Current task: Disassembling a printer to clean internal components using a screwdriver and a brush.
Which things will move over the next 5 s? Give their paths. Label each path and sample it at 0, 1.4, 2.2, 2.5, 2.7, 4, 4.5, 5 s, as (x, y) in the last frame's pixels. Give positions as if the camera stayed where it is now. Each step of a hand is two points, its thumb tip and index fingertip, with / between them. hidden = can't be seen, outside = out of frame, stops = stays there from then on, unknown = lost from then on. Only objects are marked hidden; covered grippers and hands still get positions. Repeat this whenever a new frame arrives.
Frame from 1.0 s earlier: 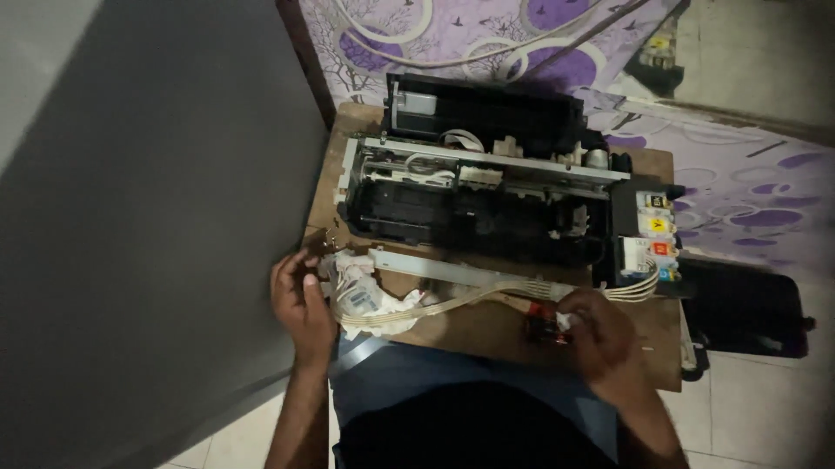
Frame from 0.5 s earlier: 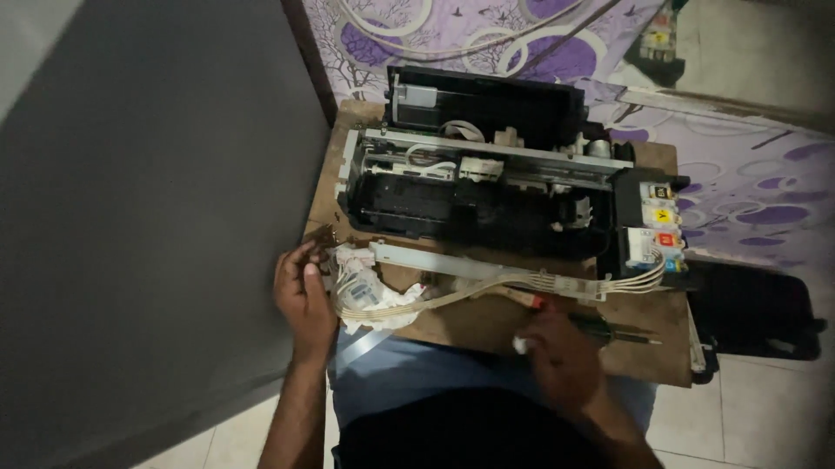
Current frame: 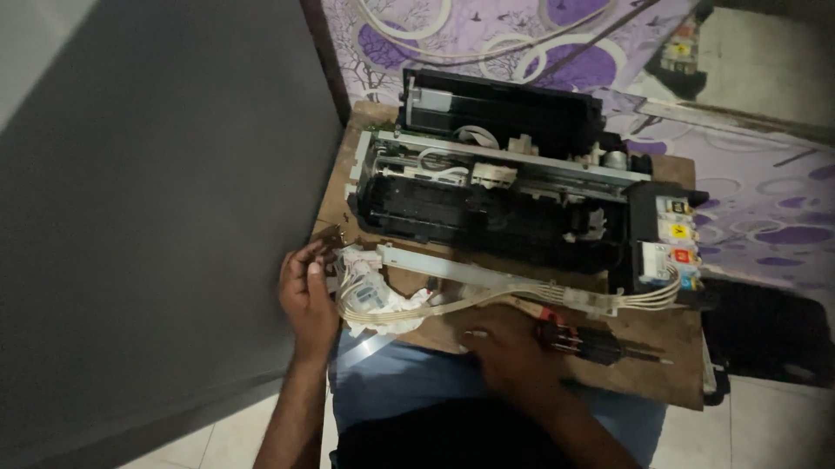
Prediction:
wooden paintbrush with red handle tip: (506, 301) (506, 301) (506, 301) (506, 301) (506, 301) (553, 338) (619, 332) (661, 377)
black and red multi-bit screwdriver: (590, 344) (590, 344) (628, 357) (623, 354) (615, 355) (634, 348) stops
small crumpled white tissue: (475, 334) (478, 312) (474, 300) stops
left hand: (312, 262)/(321, 245) (399, 319)/(388, 302) (478, 310)/(470, 269) (477, 304)/(471, 269) (475, 308)/(471, 276) (467, 311)/(469, 273) (459, 294)/(445, 235) (484, 190)/(479, 199)
right hand: (463, 340)/(455, 337) (475, 327)/(480, 309) (650, 373)/(627, 342) (591, 376)/(609, 333) (580, 375)/(605, 334) (601, 394)/(582, 348) (718, 368)/(695, 360) (808, 392)/(749, 394)

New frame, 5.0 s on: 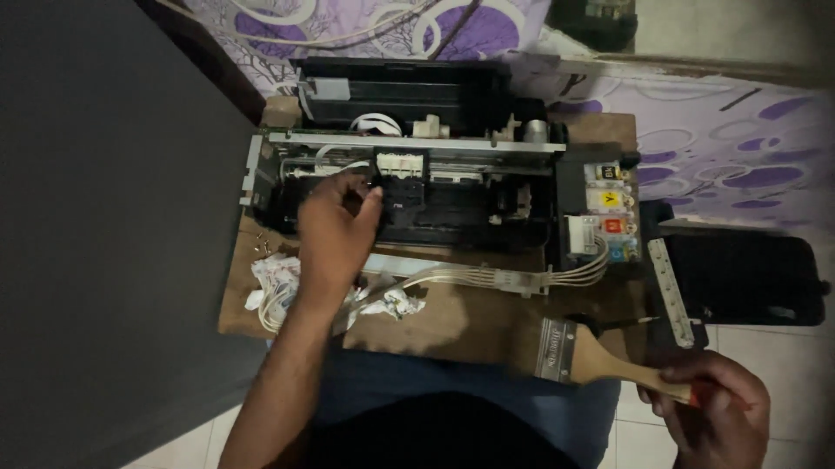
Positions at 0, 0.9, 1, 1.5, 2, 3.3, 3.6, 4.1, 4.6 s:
wooden paintbrush with red handle tip: (594, 360) (682, 356) (699, 352) (371, 236) (341, 214) (300, 218) (325, 213) (313, 236) (327, 229)
black and white printhead carriage: (401, 184) (526, 187) stops
left hand: (377, 192)/(373, 202) (509, 216)/(495, 192) (505, 211)/(494, 182) (220, 236)/(203, 212) (245, 195)/(239, 174) (257, 190)/(236, 161) (251, 193)/(232, 170) (254, 194)/(232, 170) (210, 274)/(200, 239)
right hand: (708, 379)/(663, 378) (745, 368)/(713, 401) (792, 347)/(760, 367) (400, 230)/(406, 215) (332, 208)/(337, 211) (296, 245)/(299, 235) (335, 245)/(335, 231) (325, 265)/(317, 258) (328, 237)/(323, 242)

